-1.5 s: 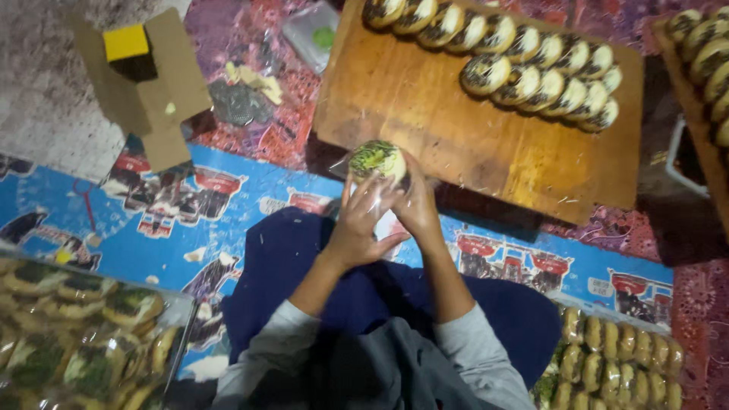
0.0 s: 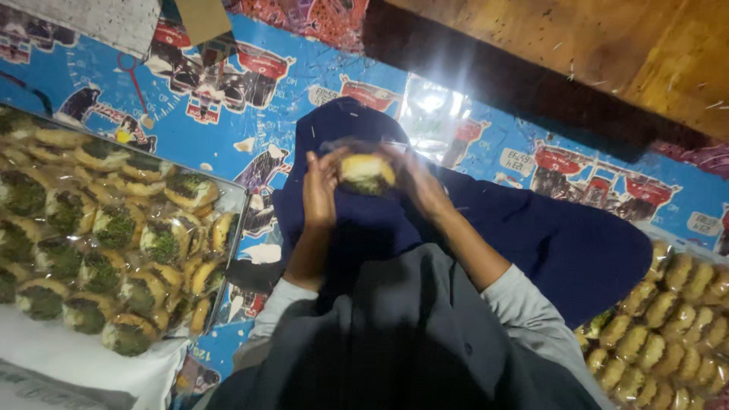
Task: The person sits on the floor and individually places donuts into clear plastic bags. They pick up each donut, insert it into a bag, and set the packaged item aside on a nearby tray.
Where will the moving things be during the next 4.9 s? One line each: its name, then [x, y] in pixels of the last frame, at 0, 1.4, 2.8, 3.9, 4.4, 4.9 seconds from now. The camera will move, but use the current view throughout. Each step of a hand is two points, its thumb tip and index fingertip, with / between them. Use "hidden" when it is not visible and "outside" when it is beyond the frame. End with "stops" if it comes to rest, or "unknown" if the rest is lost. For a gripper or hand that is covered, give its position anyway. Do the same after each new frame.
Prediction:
donut with cream and chocolate sprinkles: [366, 173] [428, 145] hidden [481, 163] stops
clear plastic bag: [363, 166] [428, 148] hidden [481, 163] stops
clear plastic bag: [433, 116] [433, 116] [438, 93] outside outside [462, 6]
left hand: [311, 152]/[347, 148] [408, 155]/[401, 161] [415, 81]/[412, 59] outside outside [464, 80]/[446, 52]
right hand: [406, 156]/[383, 150] [446, 131]/[437, 138] [463, 95]/[474, 74] outside [459, 57]/outside [444, 53]/outside

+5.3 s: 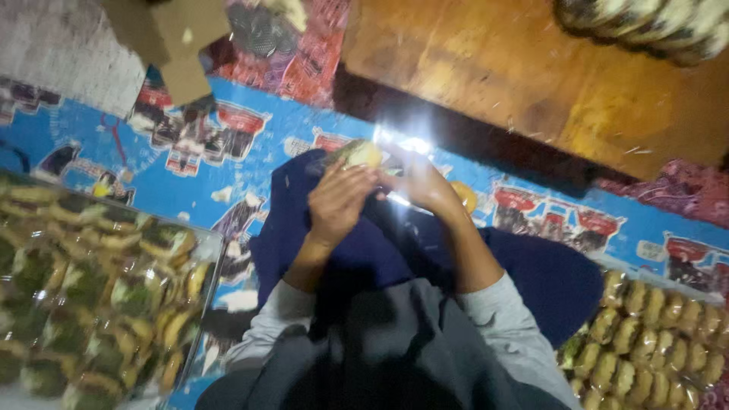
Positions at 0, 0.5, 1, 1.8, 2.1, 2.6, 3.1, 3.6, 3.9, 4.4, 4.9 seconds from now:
donut with cream and chocolate sprinkles: [355, 157] [320, 232] [325, 183] [326, 231] [331, 183] [455, 174] [467, 198] stops
donut with cream and chocolate sprinkles: [587, 9] hidden hidden hidden hidden hidden hidden hidden hidden [592, 3] [481, 96]
clear plastic bag: [358, 159] [326, 217] [330, 170] [327, 220] [330, 187] [452, 176] [468, 199] stops
clear plastic bag: hidden [408, 159] [408, 159] [408, 159] [408, 159] [408, 159] [419, 161] [431, 148] [460, 128] [448, 60] [429, 64]
left hand: [365, 184]/[373, 178] [311, 196]/[317, 188] [333, 209]/[334, 197] [312, 200]/[316, 202] [300, 199]/[302, 211] [413, 149]/[409, 133] [418, 160]/[425, 153] [428, 140]/[428, 121] [438, 116]/[433, 87] [418, 30]/[440, 34] [402, 44]/[424, 33]
right hand: [378, 176]/[376, 146] [325, 211]/[311, 193] [355, 227]/[359, 188] [348, 200]/[349, 203] [360, 186]/[368, 200] [470, 171]/[468, 174] [443, 153]/[458, 141] [446, 149]/[448, 134] [444, 142]/[463, 104] [577, 42]/outside [467, 125]/[506, 75]

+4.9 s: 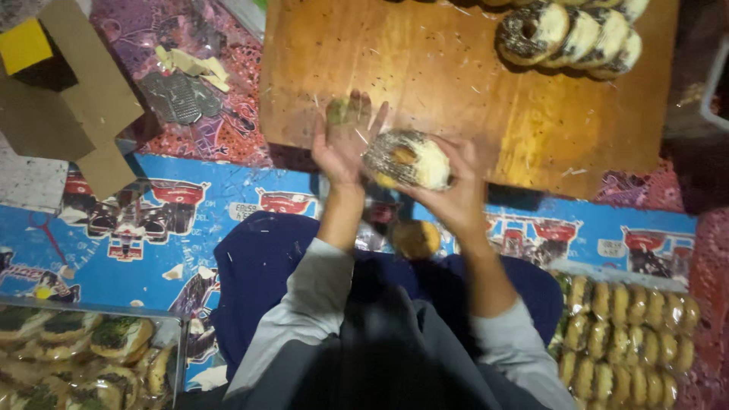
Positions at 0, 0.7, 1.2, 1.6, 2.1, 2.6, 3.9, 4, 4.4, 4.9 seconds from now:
donut with cream and chocolate sprinkles: [407, 159] [371, 150] [293, 300] [299, 312] [287, 266] [303, 295] [288, 295] [279, 264] [287, 263] [424, 227]
clear plastic bag: [351, 128] [364, 163] [287, 291] [291, 312] [280, 259] [296, 287] [286, 297] [279, 270] [287, 267] [422, 229]
left hand: [317, 115]/[337, 101] [395, 209]/[395, 200] [259, 283]/[264, 277] [274, 292]/[276, 280] [288, 309]/[278, 301] [262, 295]/[275, 289] [241, 301]/[249, 302] [234, 307]/[241, 312] [263, 295]/[266, 303] [401, 222]/[388, 217]
right hand: [400, 188]/[426, 135] [377, 186]/[402, 142] [292, 292]/[296, 283] [277, 306]/[260, 291] [314, 304]/[312, 261] [313, 258]/[300, 255] [312, 277]/[313, 278] [319, 269]/[322, 275] [332, 256]/[332, 254] [431, 223]/[441, 218]

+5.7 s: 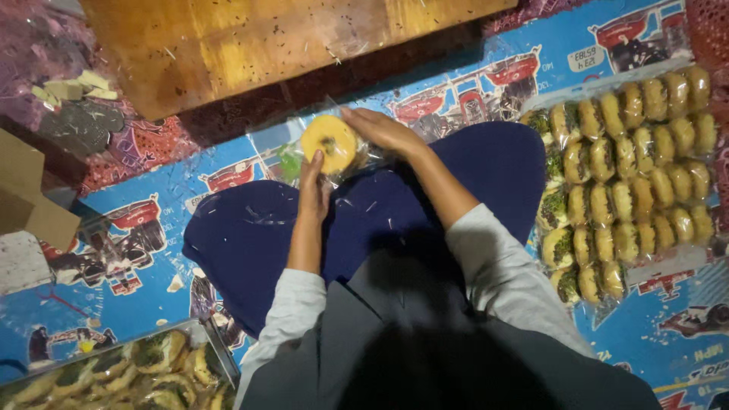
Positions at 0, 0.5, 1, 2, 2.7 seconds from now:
donut with cream and chocolate sprinkles: [345, 157] [364, 172] [675, 276] [619, 271] hidden
donut with cream and chocolate sprinkles: [338, 151] [362, 168] [691, 268] [603, 277] hidden
donut with cream and chocolate sprinkles: [328, 145] [339, 162] [647, 254] [585, 282] hidden
clear plastic bag: [328, 145] [339, 162] [647, 254] [585, 282] hidden
left hand: [317, 154]/[318, 142] [339, 165]/[347, 160] [586, 234]/[568, 187] [429, 168]/[427, 162] [331, 144]/[319, 116]
right hand: [346, 113]/[344, 119] [386, 137]/[369, 124] [689, 283]/[689, 232] [666, 301]/[636, 284] [615, 319]/[598, 305]

